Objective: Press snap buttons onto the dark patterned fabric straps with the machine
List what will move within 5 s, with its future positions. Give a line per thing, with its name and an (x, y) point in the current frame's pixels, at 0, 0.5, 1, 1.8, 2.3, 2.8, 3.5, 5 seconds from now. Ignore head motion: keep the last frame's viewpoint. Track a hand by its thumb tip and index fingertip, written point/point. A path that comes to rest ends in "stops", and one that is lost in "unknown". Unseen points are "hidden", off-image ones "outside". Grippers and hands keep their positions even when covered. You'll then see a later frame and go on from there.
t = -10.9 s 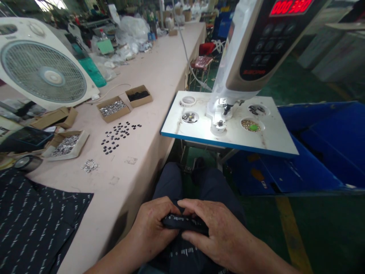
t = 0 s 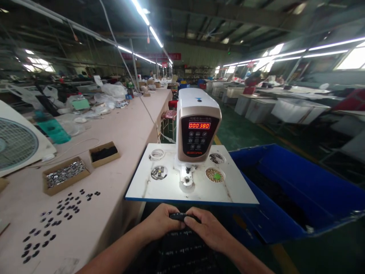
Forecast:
dark patterned fabric piece: (180, 245) (182, 223) (188, 212) (188, 211) (187, 212) (188, 212) (188, 213) (314, 185)
left hand: (185, 227)/(179, 226) (188, 197)/(186, 202) (190, 178)/(188, 182) (189, 176)/(187, 179) (187, 177)/(185, 180) (184, 178)/(182, 181) (182, 179)/(180, 178) unknown
right hand: (186, 217)/(186, 224) (187, 194)/(189, 201) (190, 175)/(191, 180) (189, 174)/(188, 174) (189, 175)/(188, 173) (189, 174)/(191, 174) (189, 174)/(190, 174) (301, 210)/(305, 211)

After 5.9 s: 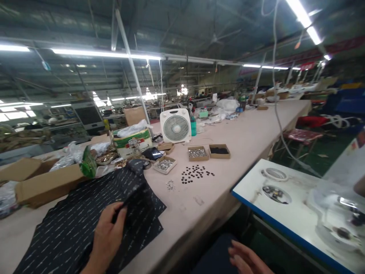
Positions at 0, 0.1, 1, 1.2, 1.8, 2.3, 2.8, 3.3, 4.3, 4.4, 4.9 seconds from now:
dark patterned fabric piece: (91, 221) (100, 218) outside outside outside outside outside outside outside outside outside
left hand: (123, 211)/(123, 206) (137, 225)/(139, 218) (225, 232)/(228, 235) (243, 244)/(250, 245) (233, 260)/(228, 255) (225, 253)/(224, 255) (231, 263)/(231, 261) outside outside outside unknown

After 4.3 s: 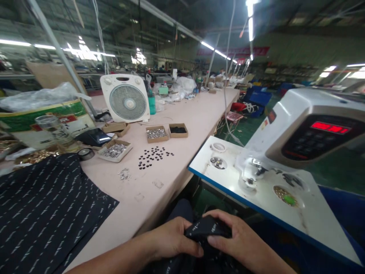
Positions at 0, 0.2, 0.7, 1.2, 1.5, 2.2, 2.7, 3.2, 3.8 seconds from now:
dark patterned fabric piece: (200, 245) (210, 236) (212, 251) (213, 267) outside outside outside outside outside
small snap button: hidden hidden (153, 163) (156, 166) (197, 223) outside outside hidden hidden
right hand: (209, 239)/(203, 222) (199, 208)/(194, 195) (153, 165)/(152, 164) (159, 167)/(158, 169) (196, 224)/(197, 222) outside outside outside outside/(200, 271)

